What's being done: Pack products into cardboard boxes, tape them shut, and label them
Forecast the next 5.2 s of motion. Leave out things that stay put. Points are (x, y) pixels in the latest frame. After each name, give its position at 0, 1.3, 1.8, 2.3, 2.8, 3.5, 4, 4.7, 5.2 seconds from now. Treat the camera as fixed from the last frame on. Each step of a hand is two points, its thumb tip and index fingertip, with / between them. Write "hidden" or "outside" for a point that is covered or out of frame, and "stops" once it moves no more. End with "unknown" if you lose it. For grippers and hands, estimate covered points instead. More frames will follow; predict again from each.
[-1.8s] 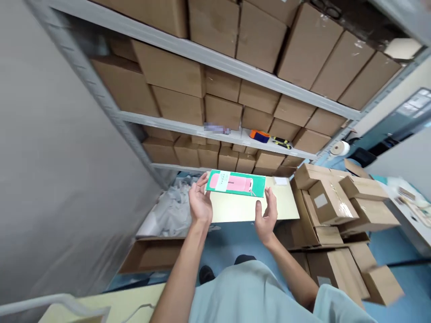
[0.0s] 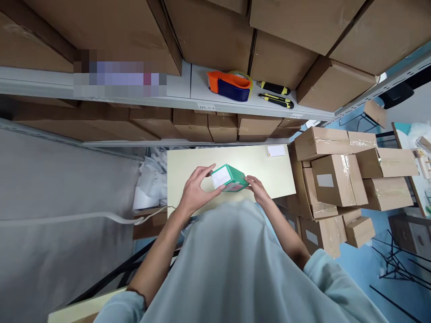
green and pink product carton: (229, 179) (216, 184) (217, 184) (221, 180) (223, 179) (227, 180) (219, 180) (226, 179) (223, 183)
left hand: (224, 187)/(216, 168) (212, 195)/(213, 194) (222, 200)/(209, 195) (218, 199)/(217, 196) (227, 197)/(210, 178) (227, 198)/(212, 179) (218, 196)/(211, 184) (230, 199)/(216, 182) (219, 200)/(213, 187)
right hand: (244, 177)/(246, 177) (222, 169)/(219, 164) (227, 166)/(225, 162) (229, 172)/(231, 161) (227, 167)/(233, 164) (228, 167)/(233, 161) (226, 168)/(232, 156) (227, 169)/(233, 162) (225, 174)/(229, 160)

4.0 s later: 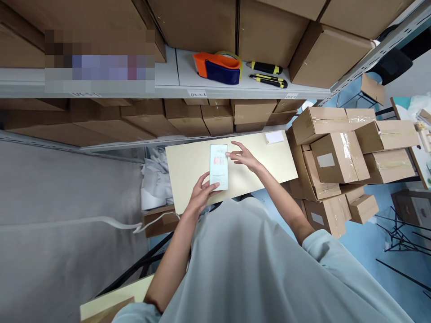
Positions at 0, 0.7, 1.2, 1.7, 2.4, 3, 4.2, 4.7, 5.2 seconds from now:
green and pink product carton: (219, 167) (225, 166) (222, 170) (225, 167) (225, 167) (223, 169) (234, 164) (234, 163) (211, 167)
left hand: (219, 182)/(212, 173) (232, 184)/(216, 170) (221, 186)/(213, 176) (230, 186)/(215, 170) (227, 183)/(211, 168) (222, 184)/(214, 174) (223, 175)/(222, 177) (221, 177)/(220, 180) (193, 180)/(194, 186)

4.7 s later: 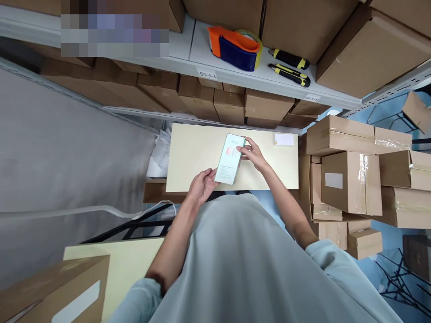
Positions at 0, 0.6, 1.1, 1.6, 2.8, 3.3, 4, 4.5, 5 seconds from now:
green and pink product carton: (230, 159) (214, 157) (195, 156) (183, 164) (184, 156) (187, 145) (183, 139) stops
left hand: (211, 170)/(210, 172) (181, 166)/(181, 171) (180, 171)/(172, 161) (155, 160)/(156, 146) (127, 157)/(138, 161) (163, 151)/(159, 154) (157, 163)/(170, 165) (179, 191)/(187, 189) (84, 313)/(96, 290)
right hand: (235, 147)/(238, 139) (205, 144)/(213, 136) (169, 143)/(179, 133) (146, 169)/(150, 156) (179, 140)/(185, 143) (176, 133)/(182, 130) (168, 163)/(168, 164) (185, 188)/(183, 190) (97, 287)/(101, 288)

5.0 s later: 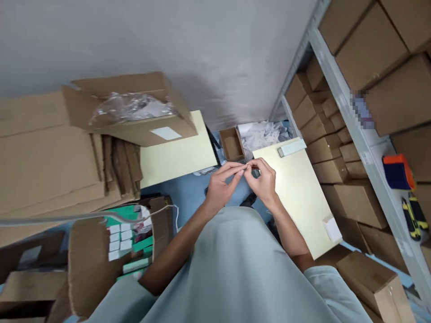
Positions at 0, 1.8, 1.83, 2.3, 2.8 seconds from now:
brown folding cardboard box: (44, 157) outside outside outside (258, 136)
left hand: (243, 171)/(248, 168) outside outside outside (198, 125)/(203, 121)
right hand: (247, 167)/(244, 169) outside outside (43, 45)/(93, 41) (327, 189)/(329, 182)

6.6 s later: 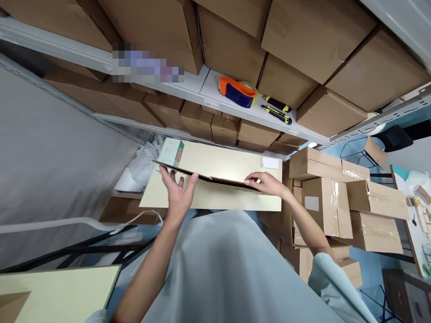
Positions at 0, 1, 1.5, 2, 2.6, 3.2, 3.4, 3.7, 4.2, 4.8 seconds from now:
brown folding cardboard box: (210, 179) (210, 177) (205, 174) (211, 173) (204, 172) (223, 177) (227, 177) (224, 176) (221, 178) (215, 177)
left hand: (196, 175)/(160, 162) (187, 172)/(179, 155) (188, 173)/(187, 158) (195, 169)/(198, 155) (187, 160)/(186, 141) (189, 174)/(189, 176) (202, 178)/(202, 177) (215, 187)/(214, 186) (211, 161)/(204, 149) (199, 178)/(185, 162)
right hand: (244, 182)/(244, 185) (246, 168)/(248, 172) (237, 171)/(237, 179) (238, 169)/(239, 175) (248, 150)/(249, 154) (261, 189)/(266, 176) (251, 190)/(257, 177) (244, 195)/(245, 187) (243, 186)/(261, 167) (248, 176)/(250, 173)

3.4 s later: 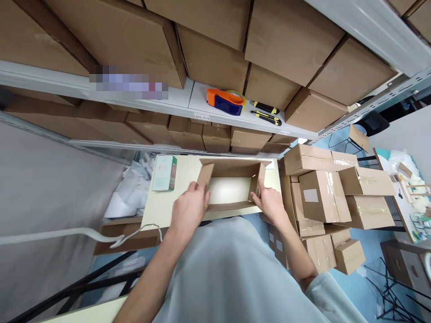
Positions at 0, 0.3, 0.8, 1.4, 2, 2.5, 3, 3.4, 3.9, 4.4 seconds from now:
brown folding cardboard box: (232, 186) (229, 185) (227, 187) (219, 187) (221, 186) (212, 187) (191, 200) stops
orange and blue tape dispenser: (226, 101) (226, 101) (226, 101) (226, 101) (226, 101) (226, 101) (218, 99) (219, 98) (223, 161) (215, 182)
left hand: (206, 190)/(205, 189) (220, 197)/(218, 196) (213, 172)/(203, 161) (202, 190)/(185, 177) (201, 185)/(186, 172) (202, 178)/(207, 165) (213, 114)/(219, 102) (205, 131)/(208, 123) (201, 190)/(205, 186) (165, 216)/(156, 198)
right hand: (254, 194)/(258, 180) (248, 199)/(248, 191) (246, 190)/(260, 169) (249, 180)/(250, 177) (251, 182)/(252, 180) (251, 176)/(251, 173) (225, 109)/(224, 98) (219, 110)/(219, 105) (211, 184)/(211, 172) (196, 208)/(200, 200)

